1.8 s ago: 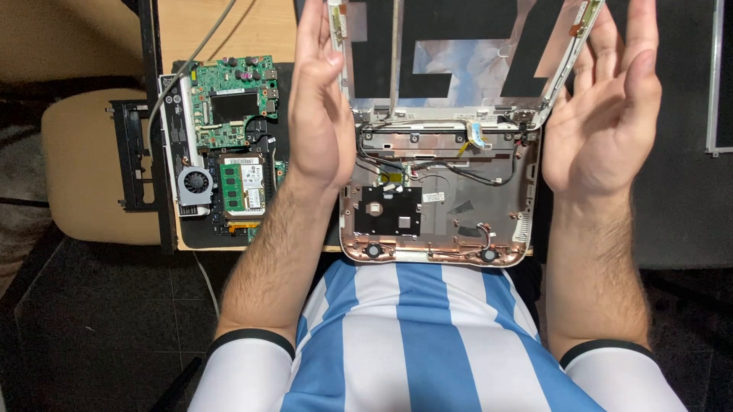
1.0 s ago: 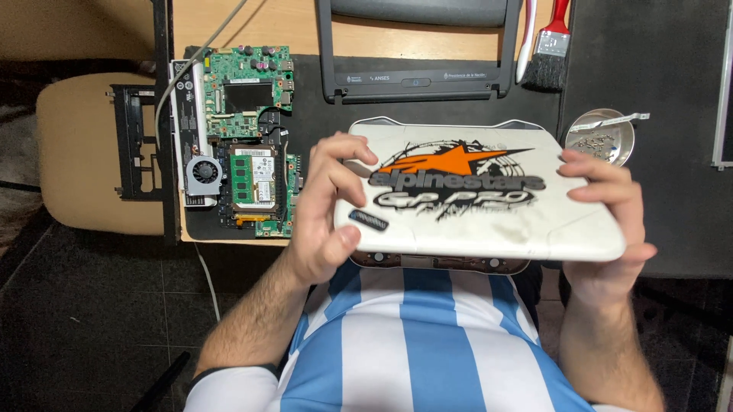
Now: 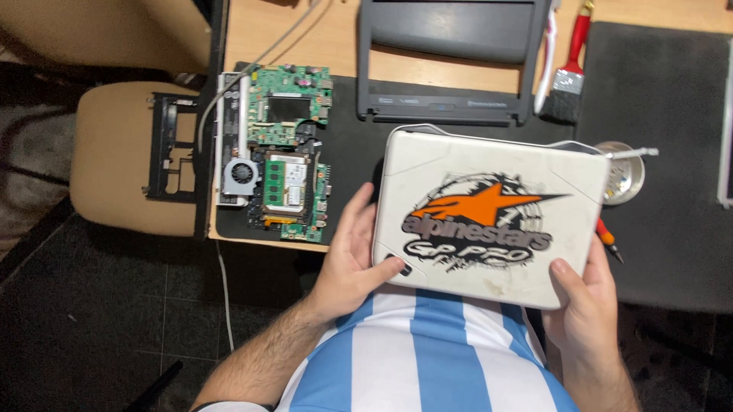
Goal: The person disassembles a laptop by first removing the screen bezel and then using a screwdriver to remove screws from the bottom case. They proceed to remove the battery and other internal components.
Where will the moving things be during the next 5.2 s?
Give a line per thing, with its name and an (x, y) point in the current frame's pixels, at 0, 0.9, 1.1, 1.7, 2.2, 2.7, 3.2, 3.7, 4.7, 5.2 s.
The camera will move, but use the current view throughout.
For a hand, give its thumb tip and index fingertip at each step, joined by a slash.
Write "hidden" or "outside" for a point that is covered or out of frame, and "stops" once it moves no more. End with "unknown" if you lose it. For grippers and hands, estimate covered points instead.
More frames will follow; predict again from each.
white laptop shell with orange star sticker: (487, 217) (143, 94) (80, 127) (103, 149) (105, 151) (97, 148) stops
black screen bezel frame: (449, 51) (449, 51) (449, 51) (449, 51) (449, 51) (449, 51) (449, 51) (459, 63) (361, 68) outside
left hand: (402, 261)/(368, 185) (88, 216)/(67, 186) (57, 181)/(40, 178) (109, 172)/(95, 180) (129, 188)/(107, 200) (265, 199)/(265, 203) (454, 153)/(463, 105) (490, 151)/(502, 112) (256, 156)/(255, 136) outside
right hand: (552, 263)/(568, 219) (478, 179)/(463, 161) (481, 180)/(475, 170) (454, 167)/(457, 176) (430, 176)/(432, 184) (402, 208)/(401, 216) (511, 233)/(508, 237) (507, 207)/(499, 180) (413, 137)/(416, 95) outside

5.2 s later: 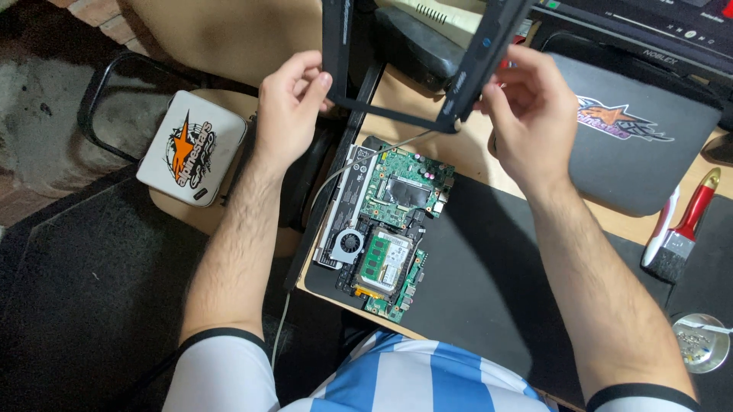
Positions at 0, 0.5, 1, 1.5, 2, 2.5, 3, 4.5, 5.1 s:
black screen bezel frame: (418, 40) (417, 38) (428, 42) (426, 50) (378, 58) stops
dark gray laptop with white interior: (619, 128) (619, 128) (619, 128) (619, 128) (619, 128) (592, 133) (584, 176) (539, 333) (543, 338)
left hand: (326, 78)/(329, 61) (337, 94)/(342, 77) (354, 86)/(360, 60) (353, 104)/(340, 56) (539, 202)/(532, 136) (514, 153)/(500, 98) (501, 214)/(516, 151) (448, 362)/(487, 333) (465, 395)/(480, 333)
right hand: (485, 83)/(494, 53) (471, 98)/(482, 60) (489, 100)/(508, 53) (479, 212)/(475, 206) (641, 179)/(693, 151) (687, 169)/outside (685, 211)/(730, 179) outside/(630, 383) outside/(650, 381)

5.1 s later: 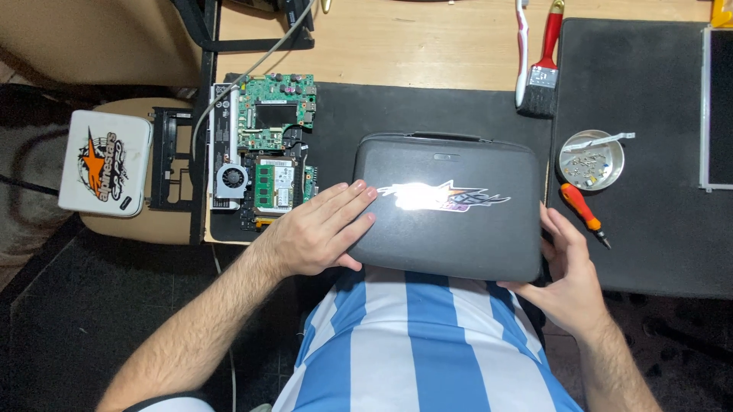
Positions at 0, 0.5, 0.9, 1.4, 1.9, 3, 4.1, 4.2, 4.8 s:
dark gray laptop with white interior: (444, 208) (443, 191) (451, 172) (436, 160) stops
red and orange screwdriver: (583, 212) (583, 212) (583, 212) (583, 212) (567, 211) (549, 192) (549, 201) (551, 203) (551, 194)
left hand: (364, 274)/(370, 216) (361, 85)/(379, 87) (363, 79)/(342, 25) (409, 215)/(382, 170) (411, 227)/(385, 172) (416, 207)/(399, 170) (414, 208)/(399, 173) (414, 208)/(399, 173) (373, 196)/(390, 159)
right hand: (505, 288)/(551, 213) (503, 278)/(540, 205) (498, 280)/(523, 214) (489, 264)/(515, 208) (568, 219)/(579, 199) (531, 191)/(581, 177) (580, 198)/(562, 173) (550, 208)/(565, 191) (588, 182)/(559, 154)

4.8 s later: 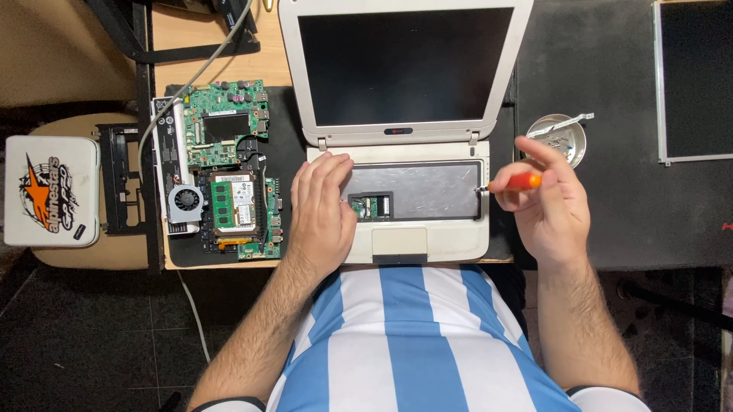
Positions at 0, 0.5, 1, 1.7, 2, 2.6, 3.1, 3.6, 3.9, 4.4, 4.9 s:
red and orange screwdriver: (518, 182) (517, 184) (525, 178) (520, 183) (513, 193) (539, 174) (614, 164) (621, 179) (578, 190) (526, 158) (526, 155)
gray metal cover plate with cutout: (401, 191) (401, 191) (401, 191) (401, 191) (401, 191) (401, 191) (401, 191) (411, 193) (426, 190) (252, 51) outside
left hand: (339, 203)/(352, 163) (349, 207)/(355, 165) (348, 208)/(365, 168) (350, 202)/(366, 175) (350, 202)/(366, 174) (348, 201)/(363, 178) (343, 199)/(360, 180) (344, 200)/(354, 178) (347, 204)/(344, 171) (221, 151)/(222, 136) (142, 41)/(136, 29)
right hand: (550, 171)/(521, 143) (520, 189)/(525, 168) (532, 180)/(522, 147) (525, 184)/(515, 154) (497, 197)/(521, 172) (545, 174)/(545, 153) (570, 149)/(588, 148) (592, 180)/(584, 186) (499, 196)/(545, 205) (479, 170)/(503, 175) (481, 163)/(503, 170)

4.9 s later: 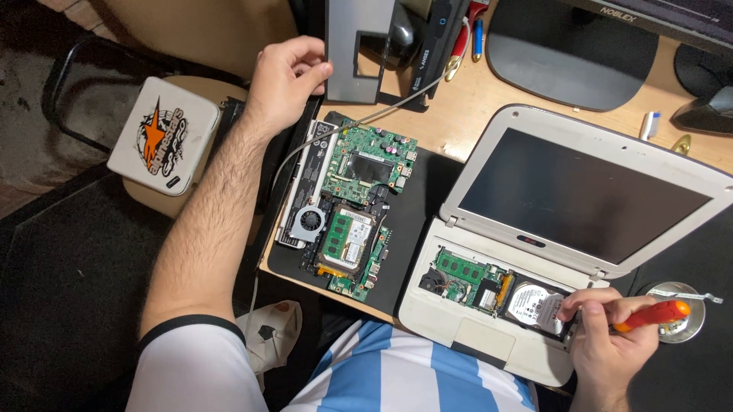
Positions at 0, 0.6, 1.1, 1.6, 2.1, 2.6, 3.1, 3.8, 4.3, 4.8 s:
dark gray laptop with white interior: (521, 257) (521, 257) (521, 257) (521, 257) (524, 256) (522, 259) (521, 261) (522, 300) (509, 308) (503, 299)
red and orange screwdriver: (649, 316) (640, 318) (640, 320) (650, 334) (683, 331) (694, 332) (692, 332) (706, 337) (680, 387) (663, 366)
gray metal cover plate with cutout: (359, 40) (363, 40) (373, 53) stops
left hand: (331, 68)/(331, 57) (332, 60)/(333, 45) (341, 70)/(339, 42) (464, 281)/(449, 282) (450, 211)/(449, 174) (439, 227)/(444, 182) (443, 207)/(446, 180) (397, 214)/(442, 229) (430, 297)/(444, 232) (461, 300)/(461, 244)
right hand: (592, 298)/(616, 316) (587, 299)/(607, 320) (586, 301)/(608, 322) (607, 318)/(608, 334) (651, 322)/(644, 286) (660, 327)/(631, 320) (663, 328)/(636, 319) (705, 352)/(659, 329) (608, 366)/(642, 384) (608, 360)/(629, 372)

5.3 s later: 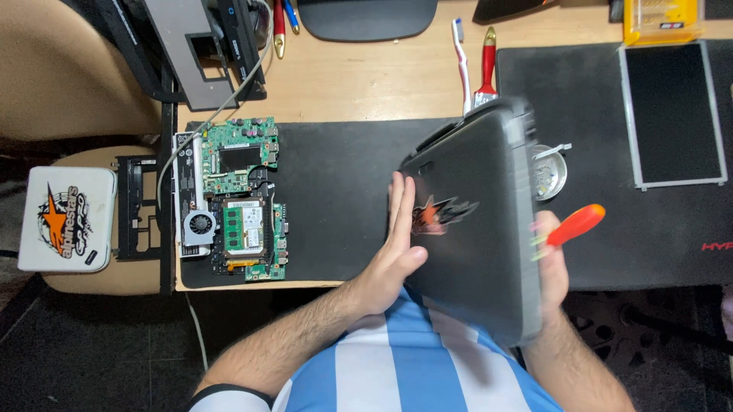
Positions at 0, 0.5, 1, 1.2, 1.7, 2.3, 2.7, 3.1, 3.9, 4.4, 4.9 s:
dark gray laptop with white interior: (470, 223) (393, 221) (403, 210) stops
red and orange screwdriver: (573, 227) (497, 227) (524, 209) (522, 206) (534, 201) (528, 203) (509, 219) (485, 265) (473, 270) (454, 269) (462, 263)
left hand: (426, 249)/(409, 181) (314, 223)/(323, 189) (332, 212)/(320, 179) (326, 221)/(322, 178) (288, 234)/(320, 171) (296, 246)/(319, 175) (366, 231)/(332, 179) (367, 229)/(346, 190) (365, 229)/(351, 200) stops
right hand: (545, 249)/(533, 247) (467, 232)/(472, 240) (500, 218)/(499, 227) (511, 214)/(505, 221) (561, 230)/(508, 218) (551, 236)/(507, 220) (487, 227)/(474, 223) (458, 264)/(469, 262) (446, 271)/(461, 265) (453, 282)/(457, 267) (470, 272)/(456, 263)

